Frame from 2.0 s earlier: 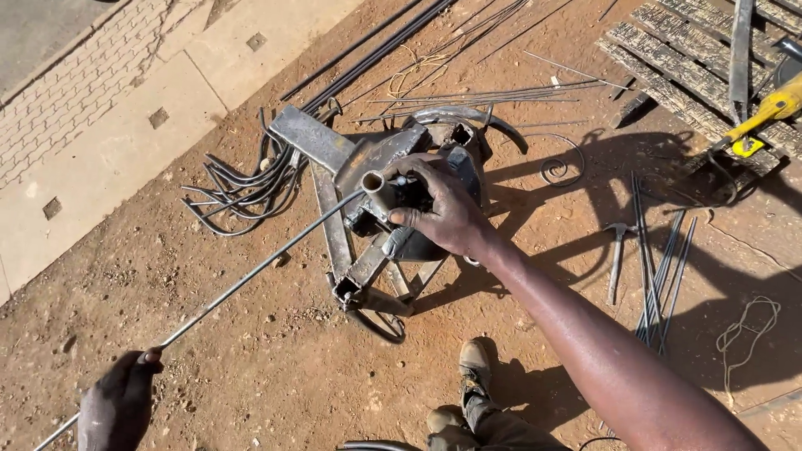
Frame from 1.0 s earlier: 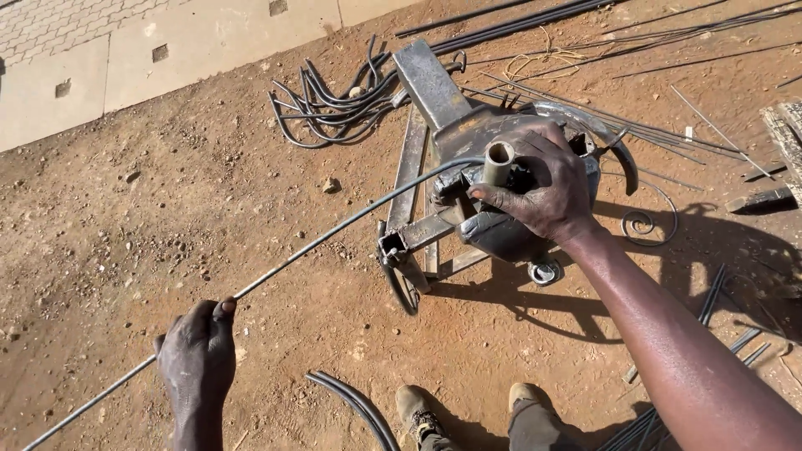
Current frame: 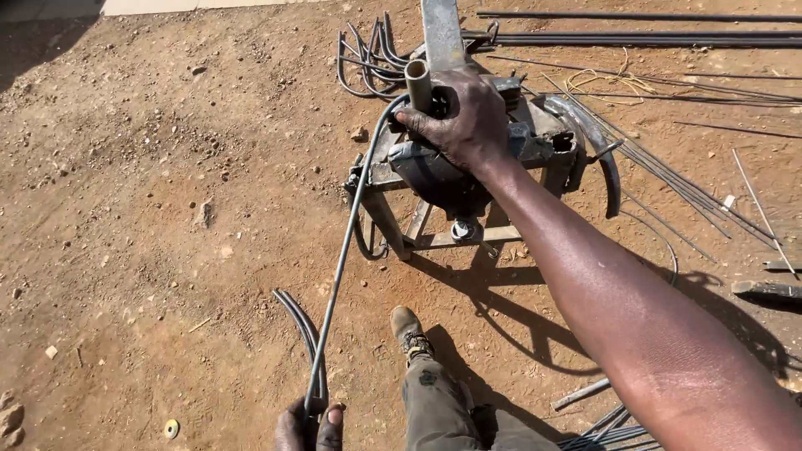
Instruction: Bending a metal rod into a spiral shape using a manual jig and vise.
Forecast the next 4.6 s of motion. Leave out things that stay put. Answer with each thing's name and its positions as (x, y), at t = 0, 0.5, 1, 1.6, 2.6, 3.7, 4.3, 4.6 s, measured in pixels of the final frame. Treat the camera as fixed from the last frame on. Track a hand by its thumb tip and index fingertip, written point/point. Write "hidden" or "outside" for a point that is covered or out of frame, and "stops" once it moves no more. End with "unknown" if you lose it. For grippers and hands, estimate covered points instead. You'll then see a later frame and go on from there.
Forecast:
long thin steel rod: (333, 294) (359, 192) (346, 286) (506, 257) (501, 252) (601, 135) (617, 134) (623, 129)
right hand: (400, 110)/(439, 66) (401, 118)/(397, 87) (434, 138)/(404, 99) (418, 131)/(393, 114) (446, 113)/(393, 99) (454, 111)/(403, 98) (445, 131)/(374, 113) (456, 136)/(372, 115)

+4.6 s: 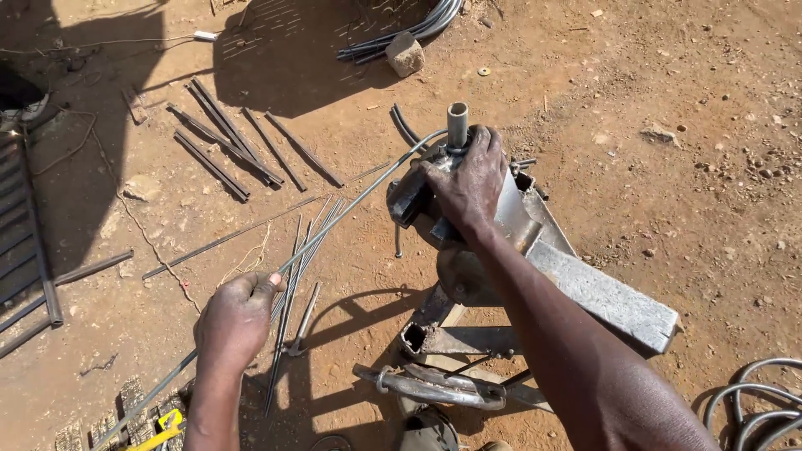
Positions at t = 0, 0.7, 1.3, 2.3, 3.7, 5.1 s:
long thin steel rod: (320, 234) (345, 221) (342, 222) (436, 257) (428, 266) (532, 240)
left hand: (274, 274)/(285, 288) (282, 279)/(287, 303) (279, 287)/(278, 313) (456, 370)/(443, 373) (430, 372)/(436, 390) (639, 274)/(636, 304)
right hand: (415, 163)/(479, 125) (479, 146)/(467, 133) (485, 127)/(470, 147) (473, 119)/(471, 137) (428, 115)/(430, 127) (412, 137)/(421, 138)

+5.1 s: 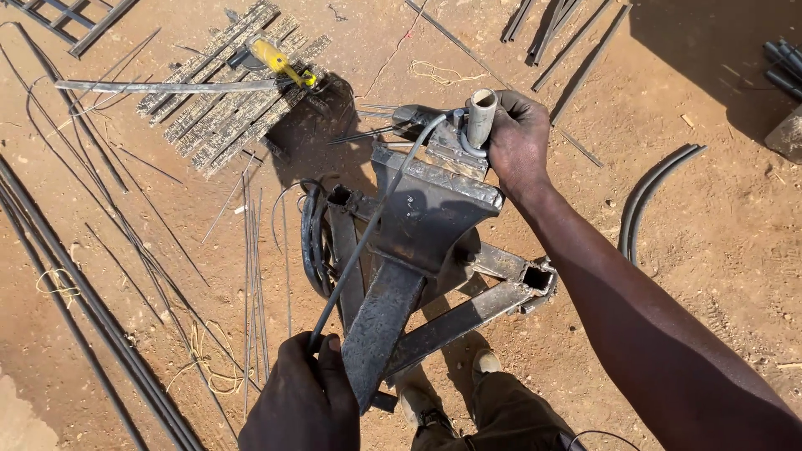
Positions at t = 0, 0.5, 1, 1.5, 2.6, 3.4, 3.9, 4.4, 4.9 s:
long thin steel rod: (363, 242) (407, 270) (417, 249) (411, 247) (439, 281) (490, 246) (496, 248) (485, 252) (521, 269)
left hand: (331, 340)/(318, 347) (419, 375)/(402, 387) (413, 384)/(414, 389) (382, 392)/(399, 417) (429, 378)/(438, 410) (554, 365)/(566, 377) (580, 356)/(591, 355) (554, 377)/(559, 385) (574, 391)/(593, 407)
right hand: (481, 104)/(474, 110) (474, 108)/(464, 120) (481, 91)/(464, 108) (509, 128)/(463, 113) (503, 153)/(458, 106) (506, 148)/(452, 109) (501, 160)/(442, 115) (517, 155)/(449, 109) (521, 153)/(459, 102)

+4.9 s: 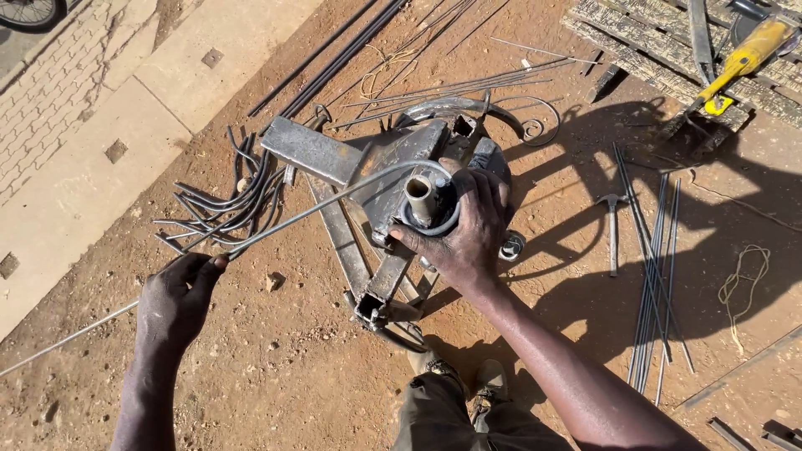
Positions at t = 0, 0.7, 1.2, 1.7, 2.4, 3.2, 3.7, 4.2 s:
long thin steel rod: (291, 222) (282, 265) (326, 272) (323, 286) (368, 305) (385, 300) (386, 294) (380, 321)
left hand: (221, 260)/(218, 278) (223, 320)/(226, 340) (259, 394)/(264, 417) (258, 410)/(268, 422) outside outside outside (381, 436)/(389, 440)
right hand: (386, 229)/(444, 169) (401, 227)/(417, 160) (400, 222)/(419, 155) (399, 223)/(415, 152) (410, 241)/(428, 144) (391, 161)/(374, 170) (383, 148)/(360, 179) (386, 134)/(375, 172)

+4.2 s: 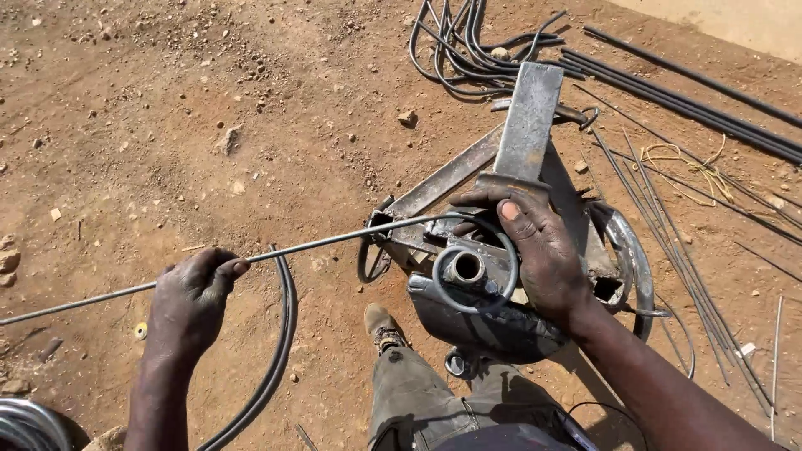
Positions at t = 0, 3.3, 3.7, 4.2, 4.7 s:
long thin steel rod: (320, 242) (288, 308) (298, 273) (291, 279) (333, 268)
left hand: (239, 262)/(241, 269) (171, 375)/(169, 379) (174, 334)/(171, 337) (176, 342)/(175, 343) (228, 296)/(226, 298)
right hand: (502, 205)/(463, 201) (442, 244)/(445, 268) (489, 297)/(473, 200) (452, 320)/(479, 206) (490, 214)/(460, 186)

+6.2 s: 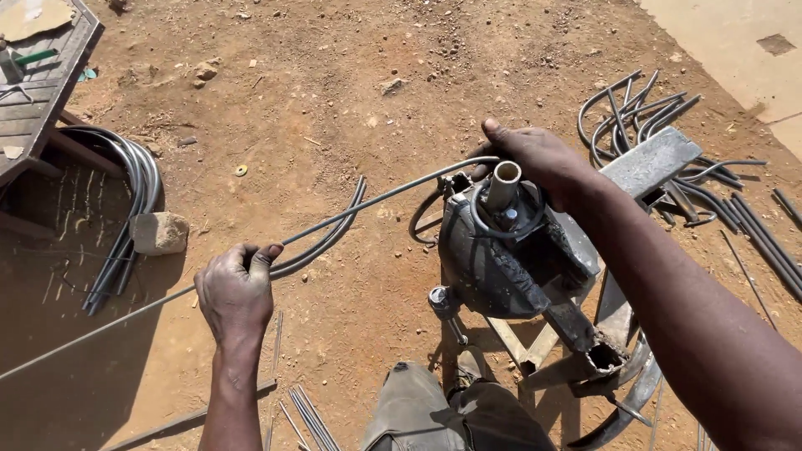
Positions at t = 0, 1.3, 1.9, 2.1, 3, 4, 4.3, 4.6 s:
long thin steel rod: (338, 217) (299, 301) (349, 310) (345, 294) (395, 277) (399, 336) (423, 343) (424, 349)
left hand: (280, 240)/(268, 258) (213, 379)/(211, 392) (272, 442)/outside (255, 416)/outside outside outside outside outside
right hand: (481, 121)/(469, 157) (453, 170)/(467, 175) (468, 146)/(467, 163) (479, 145)/(464, 160) (485, 134)/(462, 141) (436, 189)/(448, 195) (435, 189)/(449, 191) (432, 197)/(441, 199)

